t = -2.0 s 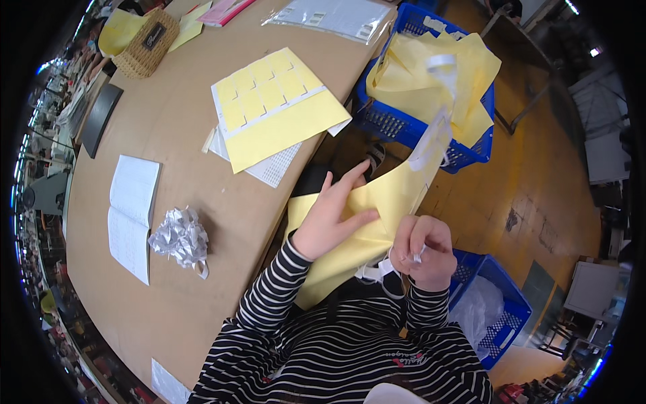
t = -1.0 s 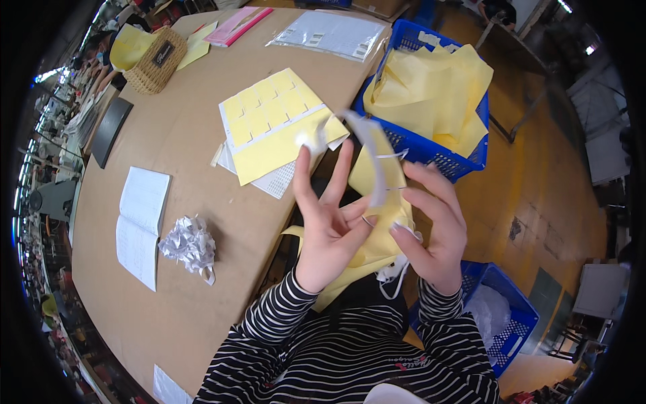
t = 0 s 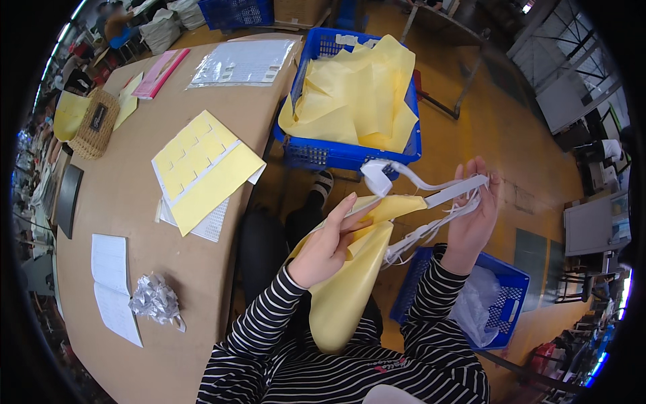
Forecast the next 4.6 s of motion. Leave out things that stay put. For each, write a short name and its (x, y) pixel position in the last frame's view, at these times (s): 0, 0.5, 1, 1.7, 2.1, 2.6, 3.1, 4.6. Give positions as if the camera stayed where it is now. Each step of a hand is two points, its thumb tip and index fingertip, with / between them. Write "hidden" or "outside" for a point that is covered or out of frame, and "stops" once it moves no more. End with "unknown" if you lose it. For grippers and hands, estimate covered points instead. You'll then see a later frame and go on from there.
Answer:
yellow backing sheet: (353, 268) (339, 267) (315, 282) (313, 290) (320, 279) (317, 287) (342, 276) (325, 289)
bunch of white paper strips: (454, 202) (451, 206) (339, 233) (338, 246) (382, 214) (343, 238) (414, 212) (364, 238)
left hand: (344, 240)/(361, 194) (324, 244)/(358, 215) (321, 242)/(321, 194) (304, 244)/(304, 236) (301, 236)/(303, 222) (313, 234)/(307, 225) (340, 243)/(330, 242) (326, 232)/(323, 220)
right hand: (482, 185)/(493, 170) (477, 199)/(481, 175) (346, 220)/(319, 214) (350, 205)/(340, 219) (421, 186)/(397, 187) (365, 216)/(335, 203) (453, 186)/(439, 168) (353, 231)/(345, 231)

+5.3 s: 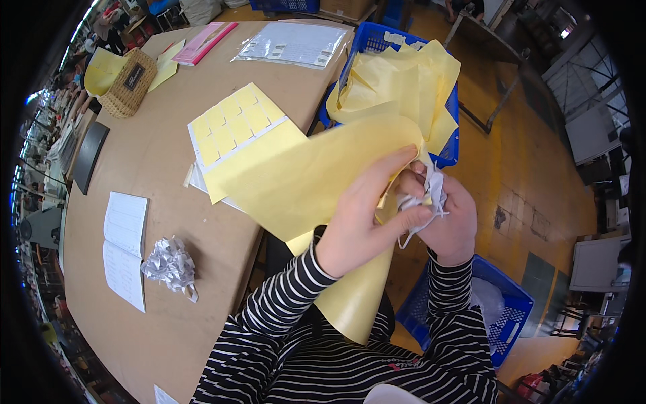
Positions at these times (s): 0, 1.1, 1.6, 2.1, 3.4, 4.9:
yellow backing sheet: (323, 192) (384, 215) (370, 202) (364, 202) (375, 203) (332, 230)
bunch of white paper strips: (429, 197) (431, 224) (388, 237) (385, 236) (398, 236) (426, 229)
left hand: (421, 218)/(409, 150) (375, 219)/(380, 212) (350, 216)/(358, 220) (350, 216)/(363, 229) (342, 215)/(347, 224) (269, 225)/(295, 208)
right hand: (435, 177)/(410, 165) (441, 218)/(447, 177) (364, 247)/(365, 235) (361, 245)/(361, 241) (350, 249)/(351, 243) (462, 221)/(470, 186)

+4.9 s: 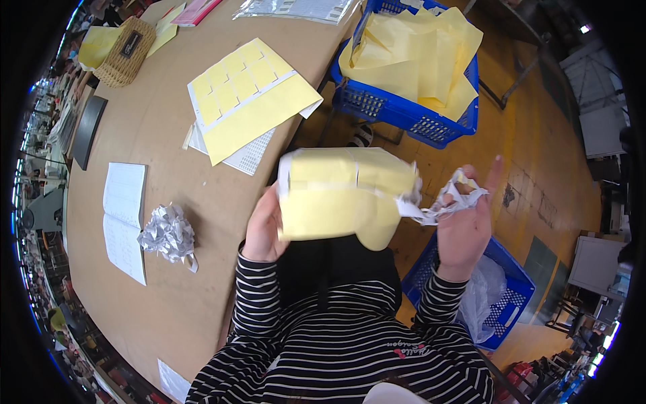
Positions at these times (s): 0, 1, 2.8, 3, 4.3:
yellow backing sheet: (343, 194) (328, 166) (299, 155) (321, 164) (337, 163)
bunch of white paper strips: (446, 200) (458, 180) (372, 221) (365, 251) (443, 192)
left hand: (273, 188)/(303, 169) (311, 180)/(317, 157) (281, 75)/(292, 27) (350, 62)/(357, 30) (222, 175)/(195, 160)
right hand: (486, 196)/(494, 159) (540, 216)/(545, 174) (392, 217)/(379, 191) (378, 205)/(378, 183) (459, 193)/(464, 180)

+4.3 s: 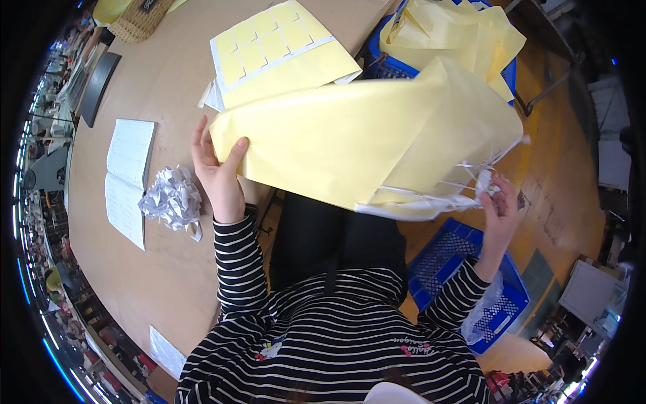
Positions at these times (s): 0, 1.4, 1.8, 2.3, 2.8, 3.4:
yellow backing sheet: (368, 141) (361, 157) (357, 167) (355, 147) (350, 151) (324, 143)
bunch of white paper strips: (469, 190) (490, 221) (451, 236) (470, 234) (474, 232) (468, 224)
left hand: (240, 138)/(211, 120) (225, 137)/(211, 117) (382, 277)/(405, 260) (330, 213)/(335, 209) (323, 225)/(329, 221) (291, 214)/(296, 211)
right hand: (485, 194)/(492, 182) (523, 233)/(518, 219) (490, 226)/(480, 222) (512, 233)/(495, 249) (526, 221)/(515, 218) (513, 210)/(515, 200)

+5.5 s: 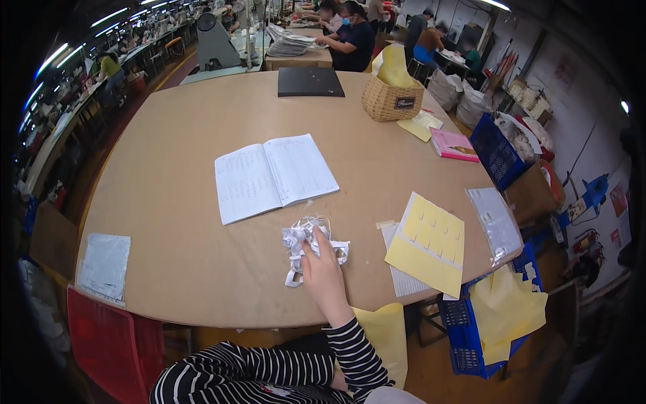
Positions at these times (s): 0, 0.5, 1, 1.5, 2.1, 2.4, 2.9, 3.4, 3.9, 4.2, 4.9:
yellow backing sheet: (384, 340) (385, 337) (388, 335) (389, 338) (380, 333) (403, 329) (492, 302) (506, 308) stops
bunch of white paper strips: (311, 243) (323, 240) (322, 245) (329, 246) stops
yellow label sheet with white borders: (429, 244) (429, 244) (429, 244) (429, 244) (429, 244) (429, 244) (429, 244) (429, 244) (423, 261) (418, 270) (401, 384)
left hand: (371, 381)/(372, 378) (366, 379)/(367, 376) (360, 385)/(362, 383) (354, 389)/(357, 387) (351, 390)/(359, 389) (378, 366)/(387, 365) (378, 320)/(388, 310) (388, 308)/(397, 295) (397, 301)/(412, 282) (399, 309)/(404, 307) (413, 374)/(415, 373)
right hand: (305, 258)/(305, 241) (307, 259)/(312, 257) (310, 275)/(311, 268) (340, 273)/(338, 264) (396, 352)/(398, 348) (388, 388)/(404, 362) (496, 361)/(499, 358) (499, 344)/(511, 351) (441, 347)/(463, 343) (441, 320)/(460, 313) (478, 368)/(485, 362)

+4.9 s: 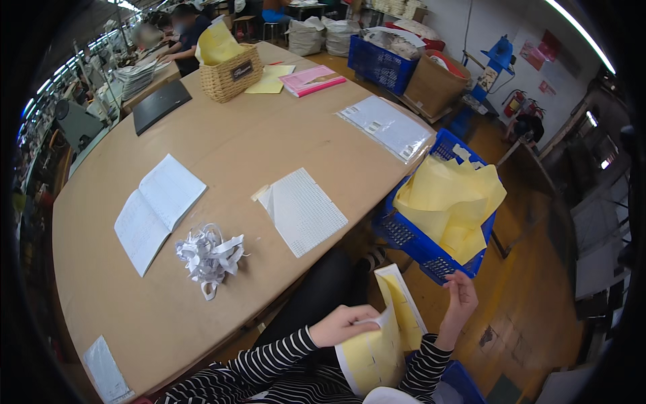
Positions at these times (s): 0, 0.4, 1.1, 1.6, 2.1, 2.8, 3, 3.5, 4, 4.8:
yellow label sheet with white borders: (382, 333) (357, 283) (358, 286) (359, 283) stops
left hand: (374, 324)/(377, 322) (336, 296)/(335, 281) (325, 302)/(329, 294) (324, 304)/(328, 303) (325, 304)/(329, 301) (320, 301)/(323, 300) (319, 300)/(323, 300) (320, 300)/(323, 302) (320, 301)/(322, 303) (320, 315)/(326, 307)
right hand: (448, 282)/(453, 273) (341, 310)/(345, 300) (333, 309)/(339, 297) (335, 304)/(338, 301) (335, 305)/(337, 302) (331, 303)/(333, 302) (330, 303)/(334, 301) (331, 304)/(333, 302) (329, 303)/(332, 303) (327, 314)/(330, 314)

